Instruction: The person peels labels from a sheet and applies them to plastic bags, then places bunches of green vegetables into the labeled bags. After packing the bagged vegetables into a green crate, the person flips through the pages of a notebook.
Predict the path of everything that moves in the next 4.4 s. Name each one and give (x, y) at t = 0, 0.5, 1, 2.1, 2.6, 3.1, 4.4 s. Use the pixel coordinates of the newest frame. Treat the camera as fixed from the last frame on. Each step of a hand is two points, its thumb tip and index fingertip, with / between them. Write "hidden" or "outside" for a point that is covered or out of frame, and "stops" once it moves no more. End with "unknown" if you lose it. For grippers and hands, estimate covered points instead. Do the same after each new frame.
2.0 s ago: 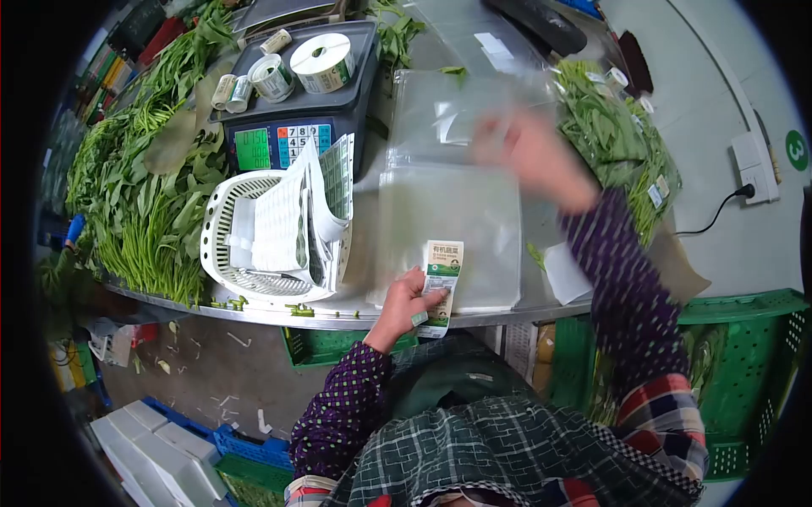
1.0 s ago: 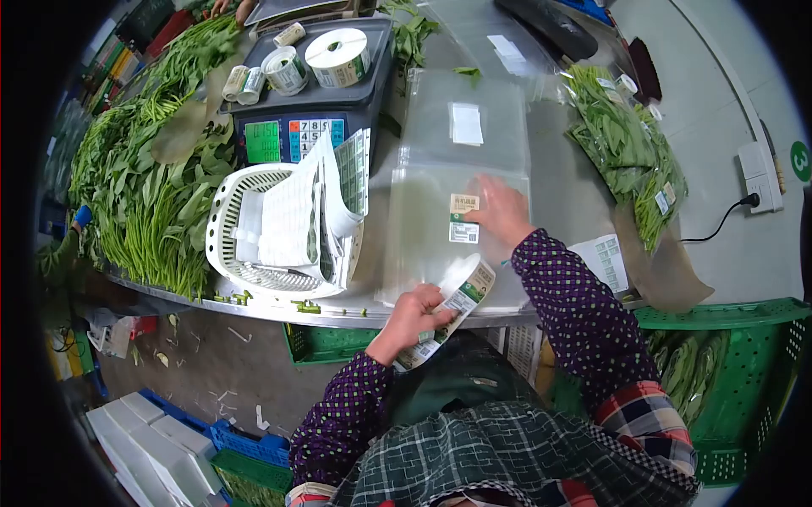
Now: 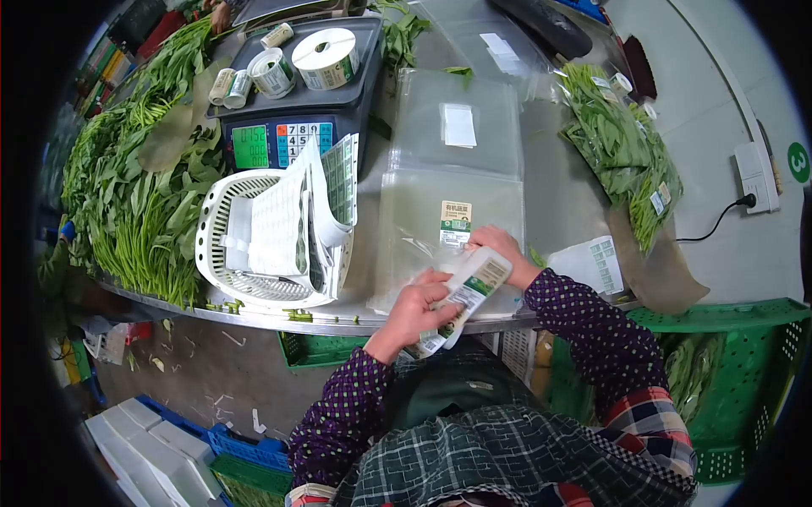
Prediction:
strip of printed labels: (464, 297) (449, 283) (449, 302) (432, 275) (448, 296) (445, 297) (454, 266)
clear plastic bag: (450, 241) (458, 121) stops
green and beige product label: hidden (454, 258) (458, 254) (462, 126) stops
left hand: (456, 311)/(452, 303) (449, 295)/(449, 285) (449, 315)/(443, 312) (436, 297)/(423, 306) (443, 306)/(442, 295) (442, 306)/(440, 294) (448, 292)/(448, 281)
right hand: (470, 252)/(469, 245) (460, 251)/(457, 235) (474, 241)/(468, 231) (430, 326)/(431, 320) (465, 213)/(471, 213) (465, 221)/(477, 211) (550, 486)/(508, 498)

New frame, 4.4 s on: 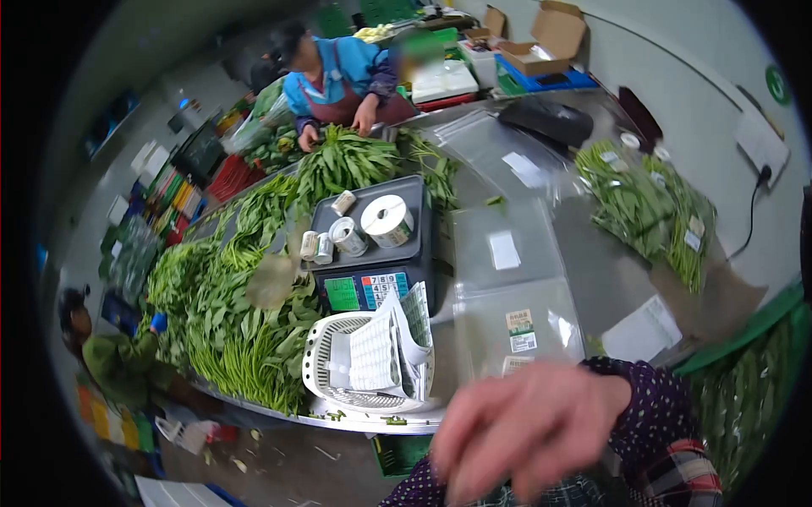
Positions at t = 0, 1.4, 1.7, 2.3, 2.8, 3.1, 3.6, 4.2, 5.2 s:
strip of printed labels: (516, 365) (518, 387) (519, 400) (507, 398) (549, 427) (535, 426) (514, 481) (499, 475) (498, 414)
white sheet of small green stickers: (641, 332) (641, 332) (641, 332) (641, 332) (635, 336) (599, 361) (564, 439) (546, 445) (530, 400)
green and beige product label: hidden (517, 376) (517, 379) (503, 253) stops
left hand: (515, 386)/(514, 377) (516, 393)/(514, 386) (515, 396)/(514, 397) (509, 408)/(508, 401) (557, 416)/(555, 415) (545, 413)/(535, 387) (535, 446)/(528, 444) (520, 446)/(509, 446) (507, 379)/(507, 384)
right hand: (506, 453)/(477, 454) (519, 374)/(518, 363) (523, 359)/(523, 354) (517, 367)/(516, 351) (661, 318)/(675, 301) (629, 358)/(628, 342) (558, 438)/(556, 418) (532, 416)/(533, 411) (562, 220)/(564, 224)

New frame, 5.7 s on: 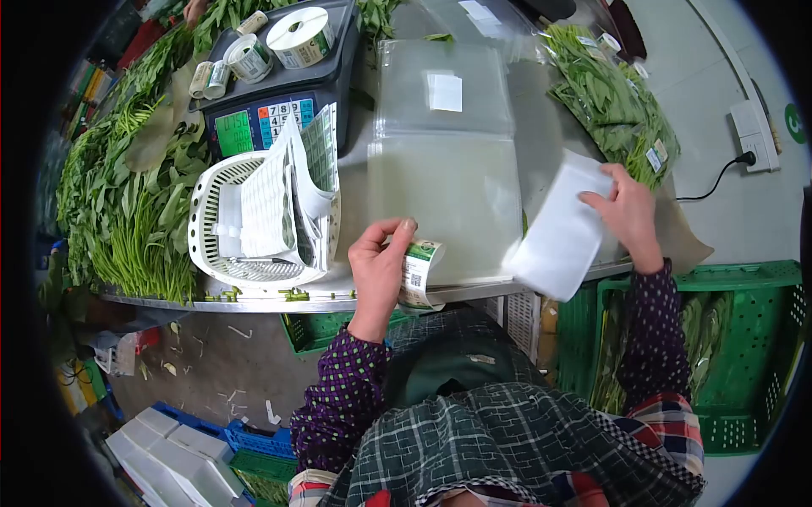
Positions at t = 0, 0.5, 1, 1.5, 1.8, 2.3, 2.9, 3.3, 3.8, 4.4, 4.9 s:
strip of printed labels: (420, 273) (437, 293) (452, 278) (448, 272) (447, 266) (464, 291) (437, 262) (491, 288) (448, 252) (447, 307) (439, 328)
white sheet of small green stickers: (561, 226) (585, 193) stops
clear plastic bag: (445, 207) (445, 207) (445, 207) (445, 207) (445, 207) (445, 207) (445, 207) (441, 209) (443, 87) stops
green and beige product label: hidden hidden (452, 278) (449, 262) (447, 230) (449, 188) (443, 91) stops
green and beige product label: hidden hidden hidden hidden hidden hidden hidden hidden (447, 230) (455, 165) (449, 185)
left hand: (411, 225)/(413, 226) (435, 267)/(413, 251) (443, 286)/(434, 278) (444, 280)/(441, 273) (442, 246)/(438, 254) (451, 292)/(438, 302) (433, 280)/(423, 283) (462, 310)/(460, 306) (436, 261)/(432, 272) (451, 308)/(447, 302) (433, 318)/(436, 319)
right hand: (566, 211)/(573, 202) (463, 273)/(463, 276) (466, 265)/(464, 267) (459, 268)/(454, 256) (454, 213)/(456, 205) (458, 163)/(470, 152) (467, 222)/(471, 204) (455, 224)/(461, 219) (483, 90)/(478, 87) (456, 168)/(457, 150) (610, 167)/(631, 175)

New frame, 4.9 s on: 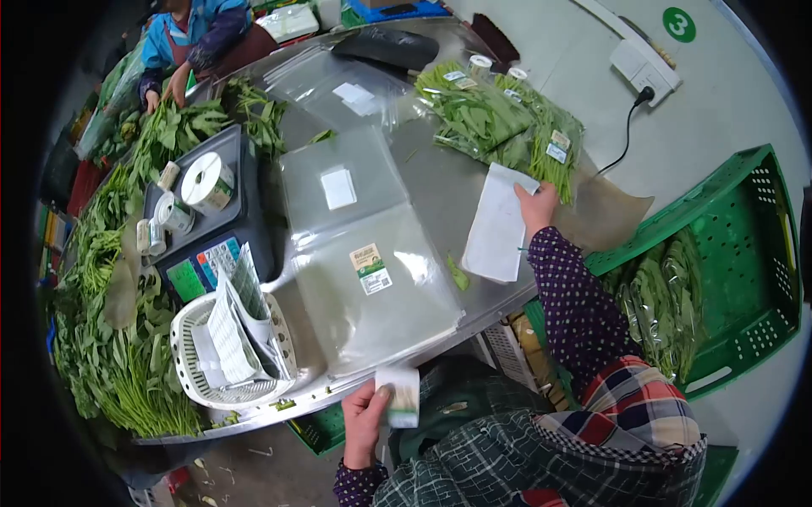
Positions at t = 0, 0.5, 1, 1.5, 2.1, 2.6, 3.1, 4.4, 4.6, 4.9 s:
strip of printed labels: (398, 395) (438, 397) (435, 409) (419, 393) (384, 463) (358, 500) (375, 462) (387, 385) (384, 374) (379, 370)
white sheet of small green stickers: (500, 223) (491, 223) (480, 222) (434, 261) (382, 377) (379, 429) (398, 416) (430, 361) (419, 351) (410, 340)
clear plastic bag: (376, 286) (376, 286) (376, 286) (376, 286) (376, 286) (376, 286) (376, 286) (374, 288) (359, 246) (338, 184)
left hand: (390, 389)/(394, 389) (437, 353)/(435, 348) (437, 372)/(439, 369) (382, 342)/(401, 334) (349, 426)/(348, 410) (332, 471)/(328, 471) (359, 422)/(359, 430) (392, 344)/(386, 359) (388, 334)/(382, 350) (369, 327)/(374, 337)
right hand: (512, 185)/(536, 181) (513, 191)/(522, 188) (485, 187)/(505, 175) (481, 247)/(476, 241) (425, 390)/(404, 365) (405, 447)/(409, 440) (383, 420)/(375, 406) (385, 300)/(394, 301) (375, 234)/(378, 236) (390, 311)/(392, 293)

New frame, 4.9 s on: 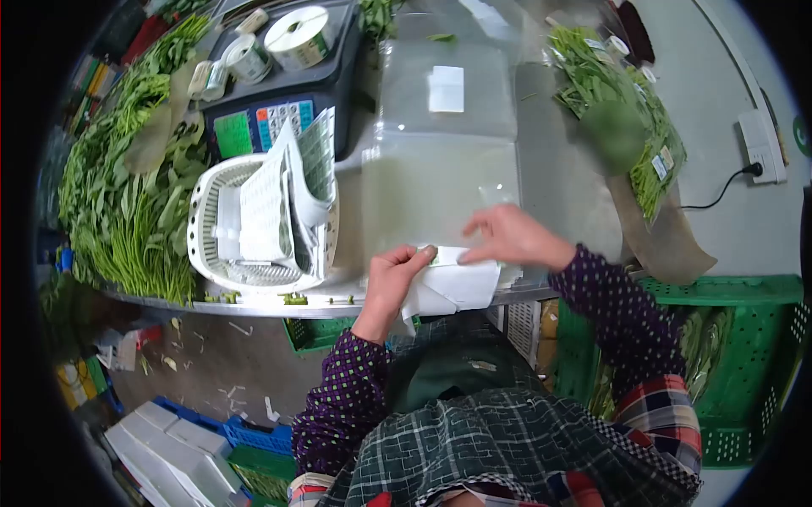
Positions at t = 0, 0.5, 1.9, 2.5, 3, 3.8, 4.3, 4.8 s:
strip of printed labels: (422, 302) (435, 313) (501, 292) (458, 334) (442, 387) (446, 365) (447, 288) (441, 259)
white sheet of small green stickers: (459, 279) (463, 279) (567, 256) (590, 207) stops
green and beige product label: hidden hidden hidden hidden hidden (451, 356) (448, 201) (443, 187)
left hand: (432, 251)/(431, 264) (450, 263)/(451, 266) (535, 220)/(530, 201) (466, 291)/(464, 279) (453, 334)/(453, 323) (441, 375)/(441, 364) (444, 282)/(441, 285) (435, 277)/(427, 275)
right hand: (466, 244)/(472, 225) (463, 268)/(465, 253) (623, 206)/(621, 200) (505, 298)/(511, 283) (560, 302)/(568, 275) (463, 367)/(461, 347) (454, 185)/(460, 177) (450, 180)/(462, 166)

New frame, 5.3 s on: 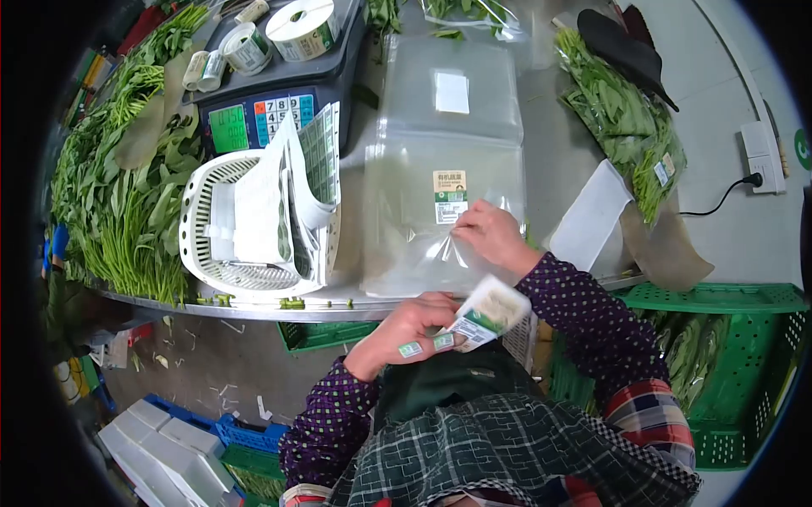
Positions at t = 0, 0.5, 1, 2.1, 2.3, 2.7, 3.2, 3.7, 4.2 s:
strip of printed labels: (485, 316) (456, 285) (518, 300) (451, 296) (456, 326) (444, 303) (453, 323) (449, 267) (447, 284)
clear plastic bag: (444, 215) (448, 198) (446, 216) (453, 86) (453, 86) (453, 86) (453, 86) hidden hidden
clear plastic bag: hidden hidden hidden (441, 214) (441, 214) (441, 214) (445, 218) (458, 83) (458, 83)
green and beige product label: (450, 196) (453, 172) (453, 91) (453, 91) (453, 91) (453, 91) (453, 91) hidden hidden
green and beige product label: hidden hidden hidden (467, 237) (444, 206) (447, 201) (455, 88) stops
left hand: (455, 333)/(457, 321) (449, 306)/(452, 295) (482, 326)/(475, 317) (447, 306)/(437, 309) (450, 337)/(445, 330) (443, 303)/(440, 291) (448, 323)/(454, 309) (447, 279)/(449, 270) (448, 288)/(441, 272)
right hand: (457, 237)/(459, 229) (474, 200)/(475, 202) (470, 220)/(470, 221) (478, 204)/(471, 193) (449, 191)/(452, 172) (459, 190)/(469, 166) (463, 237)/(465, 223) (480, 173)/(477, 147) (467, 261)/(461, 244)

